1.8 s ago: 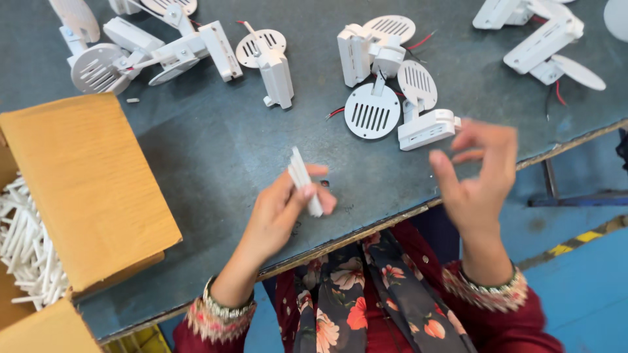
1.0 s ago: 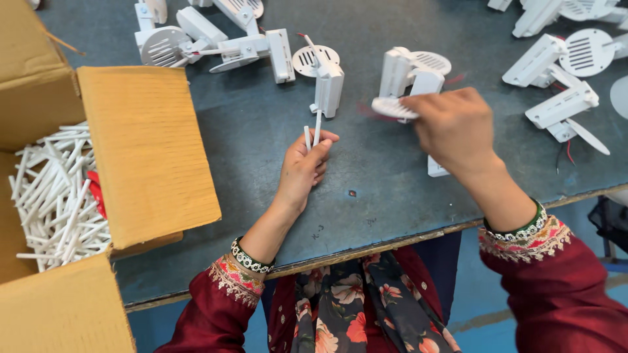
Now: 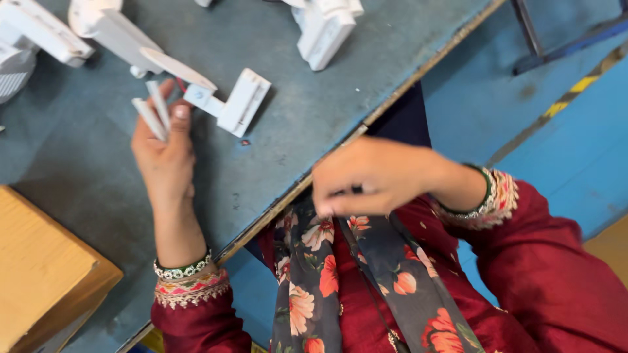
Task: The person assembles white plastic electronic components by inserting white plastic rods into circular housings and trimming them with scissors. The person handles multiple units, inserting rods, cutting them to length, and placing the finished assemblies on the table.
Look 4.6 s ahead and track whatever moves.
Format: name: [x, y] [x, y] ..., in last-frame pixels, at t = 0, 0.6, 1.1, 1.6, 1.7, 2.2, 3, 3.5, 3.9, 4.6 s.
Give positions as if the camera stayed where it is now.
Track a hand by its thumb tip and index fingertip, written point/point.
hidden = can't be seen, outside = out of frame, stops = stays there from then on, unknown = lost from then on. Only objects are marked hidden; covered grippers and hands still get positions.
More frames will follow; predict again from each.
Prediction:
bunch of thin white rods: [154, 112] [111, 109] [120, 115] [105, 134] [148, 127] [167, 118] [152, 103] [140, 88] [123, 95] [128, 100]
white fixture with slotted disc: [214, 96] [186, 103] [202, 106] [204, 102] [229, 104] [221, 118] [250, 110] [252, 102] [240, 101] [231, 92]
left hand: [182, 104]/[172, 83] [140, 92]/[146, 92] [152, 99]/[141, 87] [155, 105]/[139, 104] [181, 107]/[175, 105] [197, 114]/[195, 106] [166, 96]/[185, 103] [133, 83]/[152, 64] [127, 84]/[145, 73] [143, 85]/[151, 79]
right hand: [337, 209]/[337, 209] [300, 161]/[291, 138] [301, 151]/[292, 133] [324, 211]/[319, 207] [319, 215]/[307, 218] [166, 145]/[121, 68] [210, 110]/[212, 105] [209, 81]/[217, 90] [206, 77]/[205, 81] [204, 73]/[205, 79]

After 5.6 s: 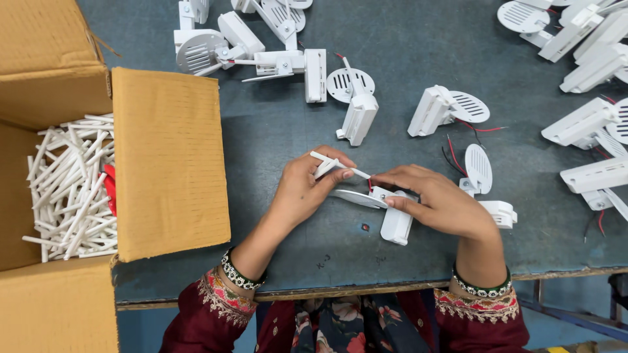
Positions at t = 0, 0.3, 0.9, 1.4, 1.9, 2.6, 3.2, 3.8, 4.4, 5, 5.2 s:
bunch of thin white rods: [330, 166] [334, 172] [343, 202] [337, 190] [340, 195] [335, 194] [260, 158] [285, 154] [283, 154] [322, 171] [340, 185]
white fixture with slotted disc: [383, 208] [378, 224] [384, 182] [377, 192] [383, 192] [385, 192] [384, 178] [313, 20] stops
white fixture with slotted disc: [483, 190] [483, 190] [483, 190] [483, 190] [483, 190] [483, 190] [483, 190] [483, 190] [483, 190] [479, 195] [462, 192]
white fixture with slotted disc: [355, 104] [355, 104] [355, 104] [355, 104] [355, 104] [355, 104] [355, 104] [355, 104] [307, 82] stops
left hand: [349, 173]/[349, 166] [353, 184]/[353, 175] [363, 203]/[357, 188] [340, 191]/[344, 174] [367, 206]/[360, 192] [361, 196]/[354, 193] [258, 137]/[273, 129] [274, 131]/[299, 120] [272, 131]/[297, 121] [327, 151]/[349, 148] [351, 176]/[369, 174]
right hand: [388, 200]/[374, 180] [377, 216]/[367, 195] [383, 200]/[390, 180] [367, 211]/[376, 196] [376, 213]/[382, 201] [378, 212]/[388, 198] [394, 187]/[404, 162] [339, 10]/outside [332, 97]/[333, 69] [472, 185]/[490, 152] [465, 175]/[480, 138]

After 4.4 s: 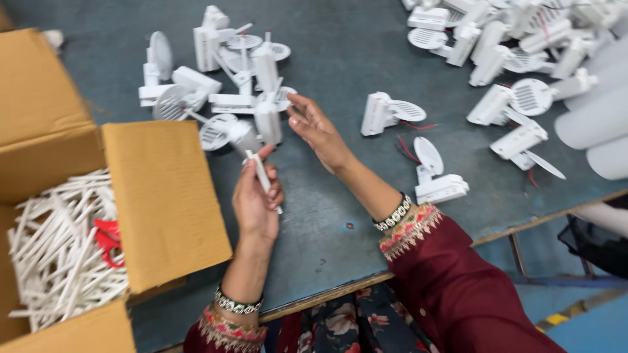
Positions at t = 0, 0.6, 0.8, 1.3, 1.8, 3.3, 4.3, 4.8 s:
bunch of thin white rods: [263, 178] [302, 184] [320, 193] [312, 180] [287, 185] stops
white fixture with slotted disc: [435, 175] [433, 174] [419, 173] [336, 187] [375, 171] stops
left hand: [248, 160]/[269, 147] [302, 166]/[319, 159] [328, 182]/[342, 178] [328, 183]/[323, 182] [287, 172]/[297, 154] [272, 166]/[274, 167] [274, 165]/[277, 169] [279, 165]/[280, 166]
right hand: [294, 120]/[288, 97] [424, 167]/[430, 138] [417, 160]/[419, 128] [348, 177]/[330, 159] [354, 185]/[349, 160] [330, 184]/[330, 181] stops

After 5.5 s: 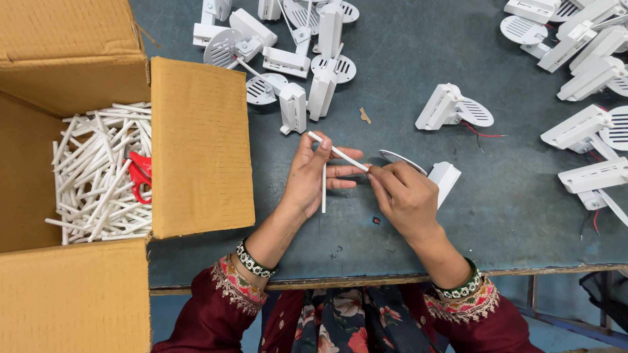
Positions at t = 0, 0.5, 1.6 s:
white fixture with slotted disc: [432, 175] [434, 175] [411, 172]
left hand: [326, 137]/[329, 141] [351, 158]/[345, 154] [365, 166]/[360, 161]
right hand: [370, 175]/[371, 169] [373, 175]/[378, 170] [394, 186]/[412, 161]

